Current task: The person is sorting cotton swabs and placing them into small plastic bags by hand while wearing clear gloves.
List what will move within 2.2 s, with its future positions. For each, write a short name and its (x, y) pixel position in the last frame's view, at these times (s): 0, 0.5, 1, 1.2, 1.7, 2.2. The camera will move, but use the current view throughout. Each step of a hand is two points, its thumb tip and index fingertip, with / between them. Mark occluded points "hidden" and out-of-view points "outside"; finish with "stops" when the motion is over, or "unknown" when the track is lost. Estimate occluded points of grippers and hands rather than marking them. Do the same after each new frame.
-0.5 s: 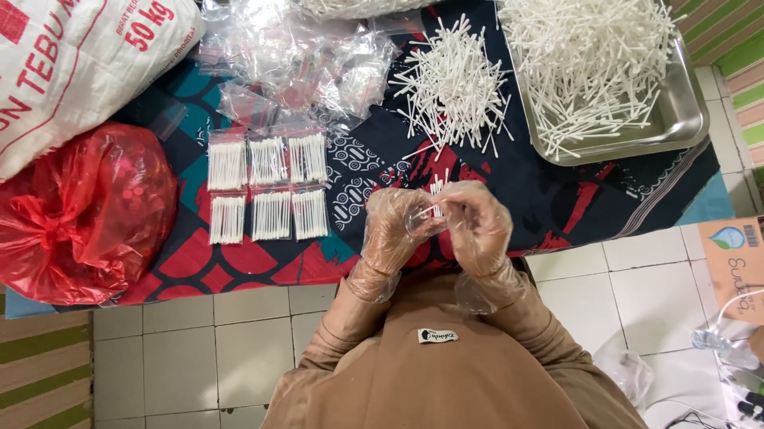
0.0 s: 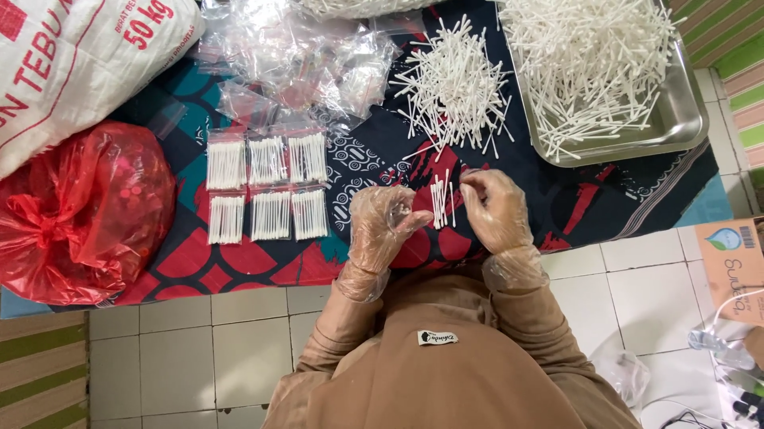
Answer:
small clear plastic bag: (399, 213) (401, 213) (412, 216) (422, 219) (406, 214) (400, 213)
white cotton swab: (452, 205) (462, 203) (474, 201) (465, 211) hidden hidden
left hand: (429, 209)/(412, 186) (429, 206)/(415, 201) (448, 219)/(428, 207) (453, 227)/(439, 203) (437, 213)/(421, 208) (433, 212)/(418, 204)
right hand: (462, 186)/(464, 180) (454, 189)/(460, 189) (481, 179)/(478, 163) (484, 204)/(490, 196) (460, 184)/(457, 181) (442, 177)/(448, 179)

